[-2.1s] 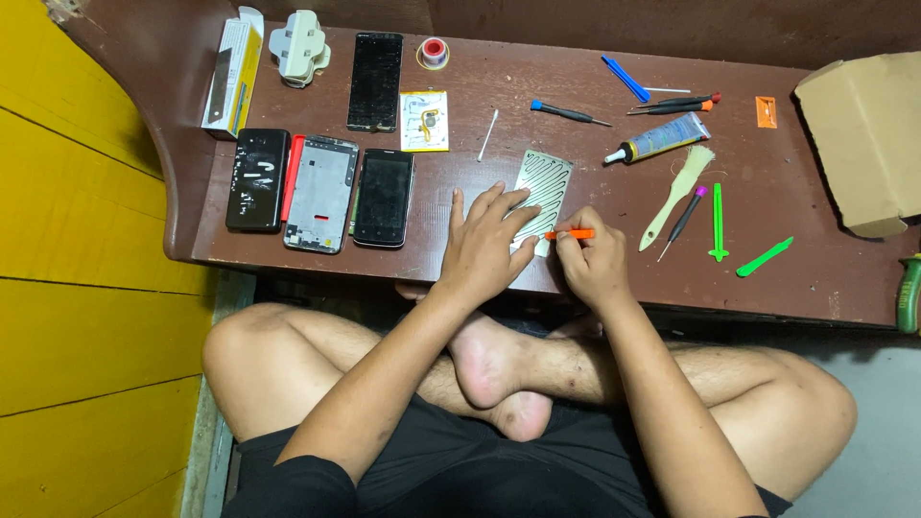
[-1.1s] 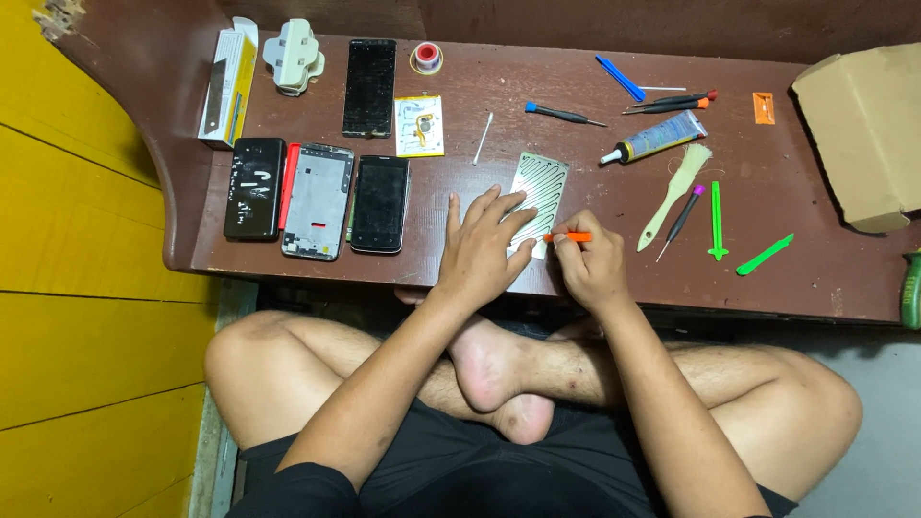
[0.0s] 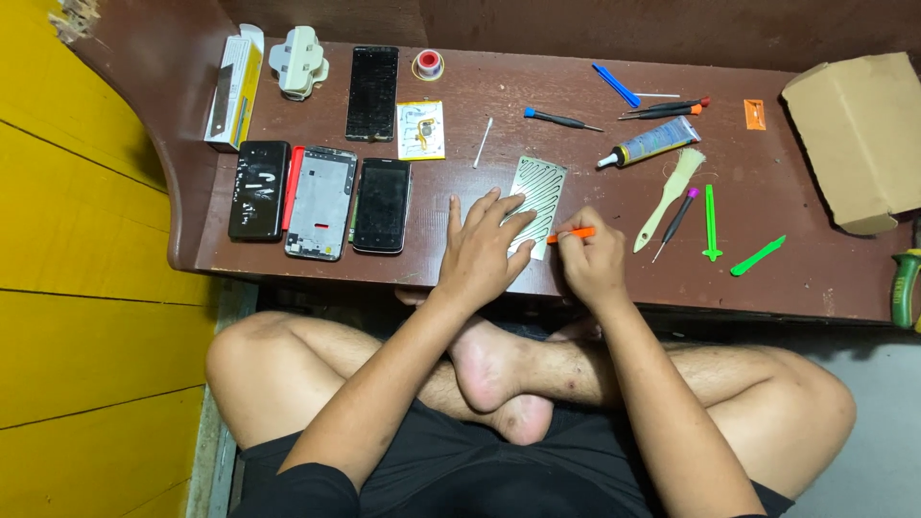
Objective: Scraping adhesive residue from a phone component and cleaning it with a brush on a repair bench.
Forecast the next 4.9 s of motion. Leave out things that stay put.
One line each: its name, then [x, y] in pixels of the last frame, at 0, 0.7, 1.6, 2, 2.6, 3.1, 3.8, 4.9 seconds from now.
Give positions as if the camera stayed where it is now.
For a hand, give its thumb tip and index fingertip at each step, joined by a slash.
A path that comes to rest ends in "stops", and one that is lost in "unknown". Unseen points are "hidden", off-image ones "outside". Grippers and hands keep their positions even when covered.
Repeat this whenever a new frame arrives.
left hand: [528, 243]/[531, 218] [533, 223]/[533, 227] [524, 227]/[519, 230] [525, 227]/[518, 229] [506, 213]/[507, 223] [499, 215]/[481, 170] [533, 252]/[532, 223] [530, 255]/[531, 226]

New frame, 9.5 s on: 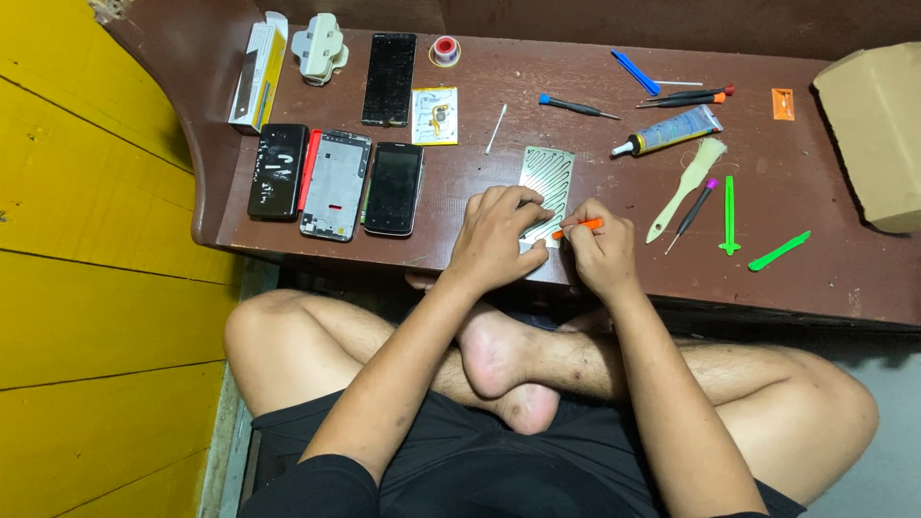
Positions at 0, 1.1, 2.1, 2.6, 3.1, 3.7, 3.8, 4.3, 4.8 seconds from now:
left hand: [541, 245]/[544, 221] [541, 245]/[544, 221] [543, 246]/[544, 221] [543, 246]/[544, 221] [542, 245]/[545, 221] [548, 236]/[550, 221] [547, 234]/[548, 224] [546, 228]/[538, 232] [542, 225]/[533, 228]
right hand: [569, 227]/[564, 229] [572, 224]/[567, 226] [569, 226]/[563, 226] [570, 227]/[565, 227] [576, 225]/[573, 228] [589, 220]/[581, 222] [588, 221]/[581, 221] [579, 225]/[572, 226] [562, 232]/[558, 229]

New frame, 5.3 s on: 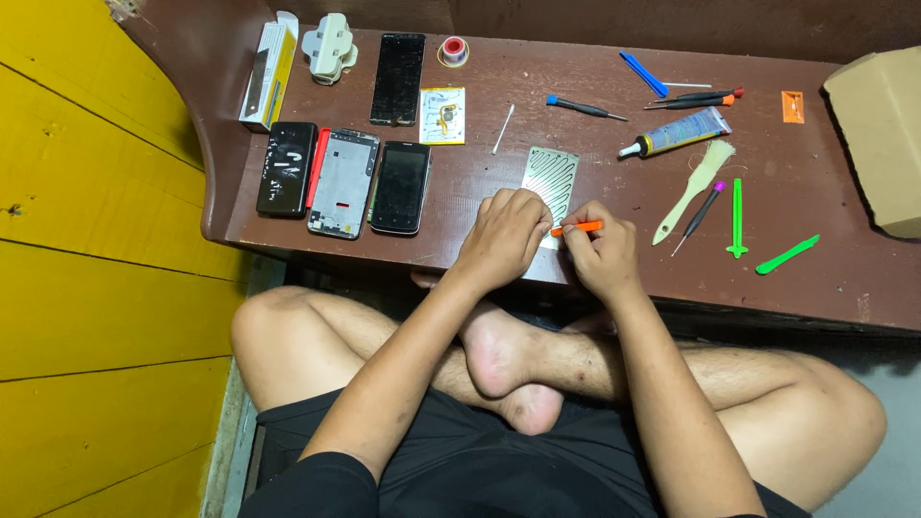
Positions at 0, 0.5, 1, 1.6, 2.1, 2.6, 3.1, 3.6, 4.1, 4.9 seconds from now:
orange plastic pry tool: [578, 227] [580, 227] [579, 233] [585, 231] [595, 234] [587, 227] [578, 236] [575, 235] [580, 230] [597, 221]
left hand: [547, 225]/[538, 229] [539, 223]/[536, 226] [529, 213]/[533, 210] [541, 240]/[547, 220] [543, 231]/[541, 232] [542, 225]/[537, 226] [542, 227]/[536, 227] [542, 228]/[536, 228] [541, 232]/[538, 232] [501, 199]/[497, 192]
right hand: [570, 231]/[566, 229] [571, 229]/[567, 228] [564, 233]/[565, 234] [567, 237]/[565, 233] [578, 228]/[574, 225] [577, 235]/[576, 227] [567, 244]/[566, 239] [563, 238]/[559, 235] [571, 230]/[568, 228] [586, 219]/[594, 204]

